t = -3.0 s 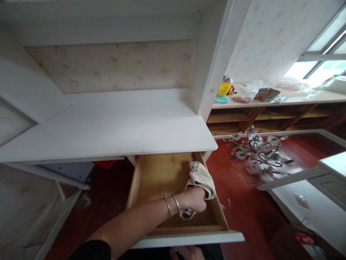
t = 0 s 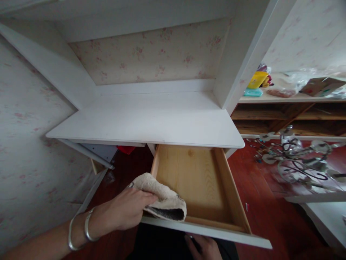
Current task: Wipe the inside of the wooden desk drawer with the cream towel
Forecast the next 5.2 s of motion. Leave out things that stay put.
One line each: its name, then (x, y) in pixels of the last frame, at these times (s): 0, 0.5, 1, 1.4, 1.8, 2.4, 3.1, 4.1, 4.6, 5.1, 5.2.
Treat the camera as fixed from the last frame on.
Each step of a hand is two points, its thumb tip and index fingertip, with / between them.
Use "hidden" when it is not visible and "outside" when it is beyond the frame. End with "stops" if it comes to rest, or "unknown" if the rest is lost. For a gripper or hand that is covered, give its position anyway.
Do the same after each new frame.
cream patterned towel: hidden (215, 220) (241, 218) (238, 202) (228, 187) (223, 166) (126, 214) (155, 170) (161, 152) (187, 154) (195, 153)
wooden drawer with white front: (195, 191) (192, 187) (190, 186) (189, 187) (194, 191) (195, 191) (192, 162) (188, 152) stops
right hand: (188, 238)/(183, 233) (186, 235)/(185, 234) (188, 227)/(188, 227) (187, 236)/(183, 234) (187, 237)/(182, 234) (187, 235)/(182, 231) (187, 176)/(184, 175) (216, 132)/(215, 131) (231, 129)/(235, 131) stops

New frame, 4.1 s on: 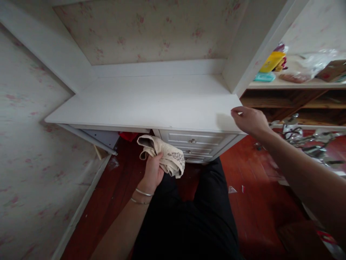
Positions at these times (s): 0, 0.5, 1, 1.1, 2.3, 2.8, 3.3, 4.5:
cream patterned towel: (163, 155) (167, 138) (194, 141) (203, 140) (217, 149) (181, 147) (172, 138) (218, 150)
left hand: (162, 155)/(158, 147) (171, 131)/(168, 127) (208, 133)/(199, 129) (215, 133)/(206, 128) (224, 144)/(217, 142) (188, 144)/(181, 142) (179, 132)/(172, 128) (229, 148)/(222, 145)
right hand: (228, 116)/(226, 115) (242, 114)/(246, 116) stops

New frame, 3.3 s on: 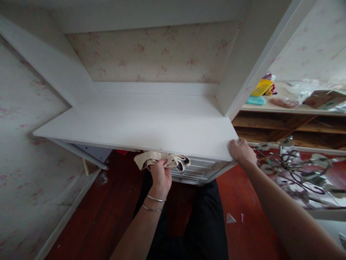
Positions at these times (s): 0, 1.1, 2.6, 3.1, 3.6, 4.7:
cream patterned towel: (162, 161) (211, 177) (98, 121) (164, 127) (158, 125) (158, 126)
left hand: (168, 158)/(161, 154) (222, 178)/(214, 173) (132, 138)/(133, 132) (159, 133)/(165, 128) (178, 139)/(186, 134) (127, 129)/(129, 129)

